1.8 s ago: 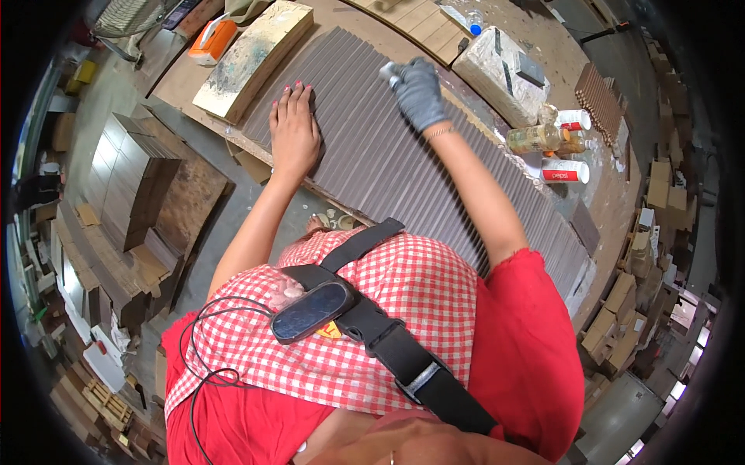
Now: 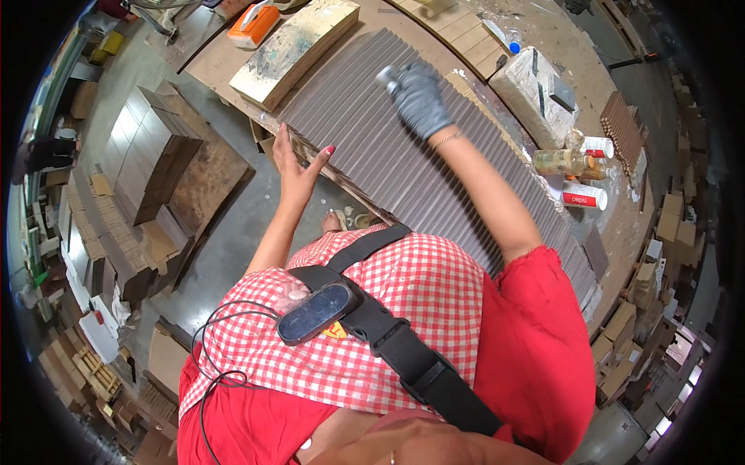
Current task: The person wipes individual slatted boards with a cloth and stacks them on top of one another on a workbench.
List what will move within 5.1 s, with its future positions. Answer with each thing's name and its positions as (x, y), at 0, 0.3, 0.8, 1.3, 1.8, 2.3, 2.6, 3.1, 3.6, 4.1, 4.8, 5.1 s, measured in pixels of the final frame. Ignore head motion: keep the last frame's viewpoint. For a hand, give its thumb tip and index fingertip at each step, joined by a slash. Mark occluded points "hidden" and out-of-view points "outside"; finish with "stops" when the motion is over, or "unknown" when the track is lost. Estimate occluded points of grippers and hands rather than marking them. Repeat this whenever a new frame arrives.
small grey sanding pad: (387, 78) (443, 43) (506, 139) (447, 207) (463, 230) (476, 213) (489, 203) (515, 191) (494, 140) (490, 147) stops
left hand: (329, 152)/(283, 125) (334, 152)/(288, 122) (330, 147)/(288, 116) (323, 126)/(285, 104) (327, 120)/(305, 92) (328, 96)/(306, 66) (359, 101)/(355, 72) (338, 136)/(331, 104) (337, 143)/(329, 111) (339, 146)/(331, 113) (333, 154)/(325, 121) (316, 132)/(311, 102)
right hand: (388, 86)/(386, 78) (438, 42)/(442, 39) (503, 143)/(509, 135) (437, 216)/(444, 201) (452, 234)/(463, 222) (462, 216)/(474, 205) (480, 207)/(485, 196) (504, 201)/(508, 189) (482, 135)/(490, 137) (498, 169)/(504, 175) (509, 190)/(510, 191) (486, 170)/(488, 166)

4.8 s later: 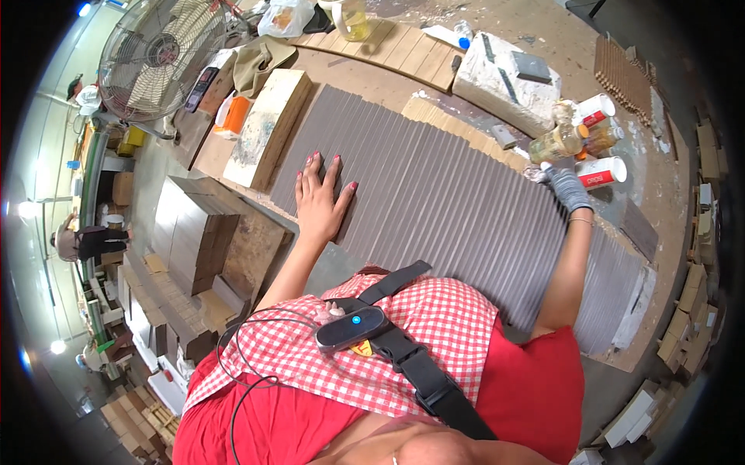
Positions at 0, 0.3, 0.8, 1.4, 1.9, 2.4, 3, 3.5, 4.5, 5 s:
bunch of grey-brown boards: (310, 137) (310, 137) (310, 137) (310, 137) (310, 137) (310, 136) (306, 129) (312, 126) (310, 153) (311, 137)
left hand: (350, 188)/(334, 160) (329, 172)/(315, 147) (276, 173)/(244, 148) (269, 180)/(239, 152) (309, 160)/(284, 141) (327, 160)/(299, 140) (293, 150)/(275, 132) (306, 164)/(285, 146) (281, 164)/(292, 167) (315, 210)/(287, 158)
right hand: (540, 173)/(543, 172) (501, 160)/(505, 155) (461, 167)/(477, 157) (458, 171)/(474, 156) (459, 176)/(475, 160) stops

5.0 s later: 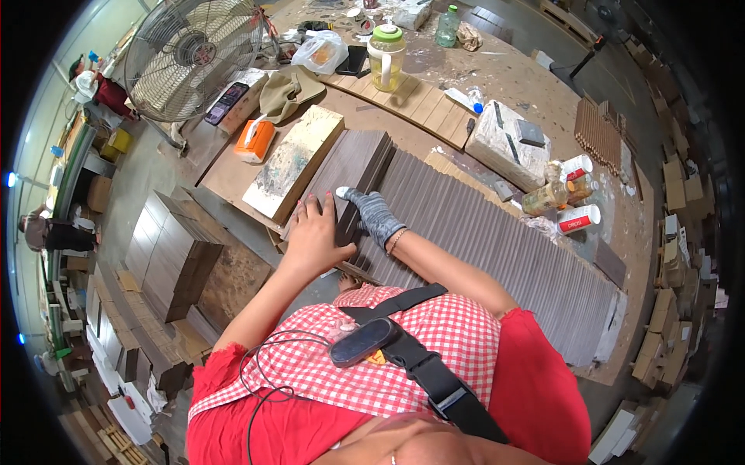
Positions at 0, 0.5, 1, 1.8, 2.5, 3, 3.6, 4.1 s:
bunch of grey-brown boards: (347, 177) (349, 173) (331, 179) (334, 168) (317, 164) (319, 165) stops
left hand: (347, 247)/(324, 193) (343, 239)/(320, 191) (314, 235)/(300, 194) (314, 207)/(296, 181) (296, 194)/(260, 174) unknown
right hand: (341, 187)/(341, 202) (329, 186)/(347, 203) (315, 198)/(334, 199) (376, 200)/(368, 189) stops

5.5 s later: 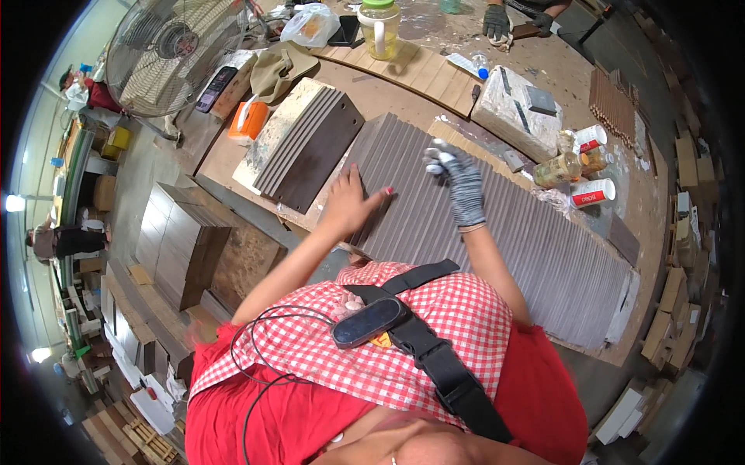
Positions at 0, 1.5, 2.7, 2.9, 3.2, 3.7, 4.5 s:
bunch of grey-brown boards: (362, 166) (352, 156) (381, 141) (381, 146) (375, 152) (366, 151) (328, 157)
left hand: (383, 191)/(349, 163) (348, 187)/(326, 156) (362, 223)/(349, 158) (365, 224)/(348, 163) (362, 224)/(342, 167) (343, 209)/(332, 155) (312, 193)/(268, 171)
right hand: (444, 155)/(436, 143) (470, 167)/(460, 157) (360, 160)/(381, 156) (361, 162)/(393, 161) (352, 168)/(376, 176) (337, 161)/(378, 155) (357, 137)/(355, 132)

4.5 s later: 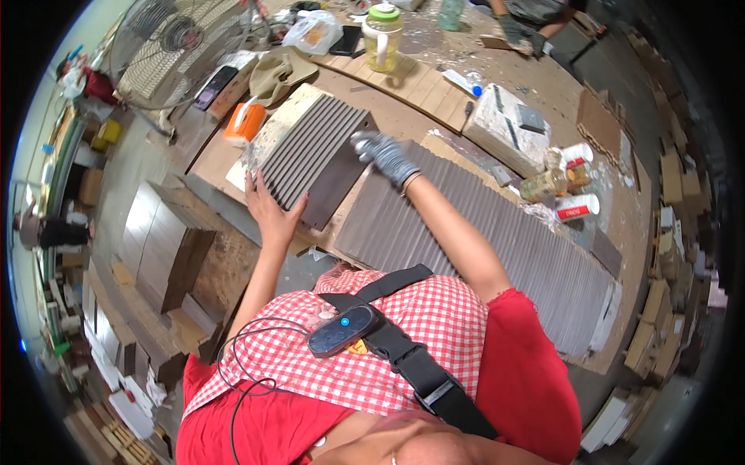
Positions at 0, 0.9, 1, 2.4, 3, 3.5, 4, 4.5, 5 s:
small grey sanding pad: (501, 176) (501, 176) (501, 176) (501, 176) (501, 176) (499, 177) (498, 178) (500, 163) (424, 171)
bunch of grey-brown boards: (367, 209) (367, 209) (367, 209) (392, 186) (392, 189) (376, 187) stops
left hand: (307, 199)/(265, 173) (320, 204)/(261, 203) (320, 204)/(261, 203) (393, 223)/(376, 180) (388, 221)/(359, 180) (389, 226)/(359, 184) (388, 227)/(358, 188) (387, 216)/(364, 188) (384, 213)/(368, 190)
right hand: (355, 146)/(353, 141) (350, 93)/(346, 102) (350, 92)/(345, 101) (473, 173)/(462, 162) (473, 173)/(463, 162) (508, 175)/(504, 167) (503, 167)/(511, 163) (497, 170)/(501, 164) (428, 177)/(425, 168)

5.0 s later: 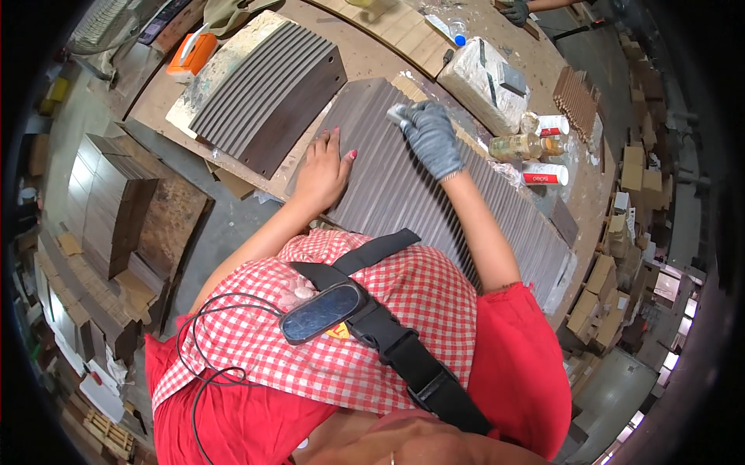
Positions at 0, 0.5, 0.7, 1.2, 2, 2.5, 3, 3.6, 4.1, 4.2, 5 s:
small grey sanding pad: (398, 115) (403, 105) (402, 106) (369, 175) (396, 100) (390, 78) (322, 179) (432, 76) (467, 126) (468, 125) (451, 124)
bunch of grey-brown boards: (347, 123) (347, 123) (347, 123) (347, 123) (347, 123) (347, 123) (347, 123) (347, 123) (342, 133) (341, 132) (322, 135)
left hand: (350, 158)/(333, 131) (355, 157)/(337, 130) (353, 155)/(337, 130) (344, 152)/(341, 132) (325, 144)/(338, 135) (322, 145)/(334, 134) (280, 130)/(316, 128) (323, 149)/(322, 136) (347, 188)/(307, 132) (344, 189)/(302, 132) (299, 172)/(274, 129)
right hand: (402, 121)/(400, 111) (405, 110)/(406, 102) (399, 109)/(404, 105) (371, 190)/(369, 175) (395, 107)/(397, 96) (389, 82)/(386, 72) (319, 186)/(330, 178) (434, 77)/(432, 71) (463, 120)/(469, 121) (462, 122)/(468, 123) (453, 114)/(460, 111)

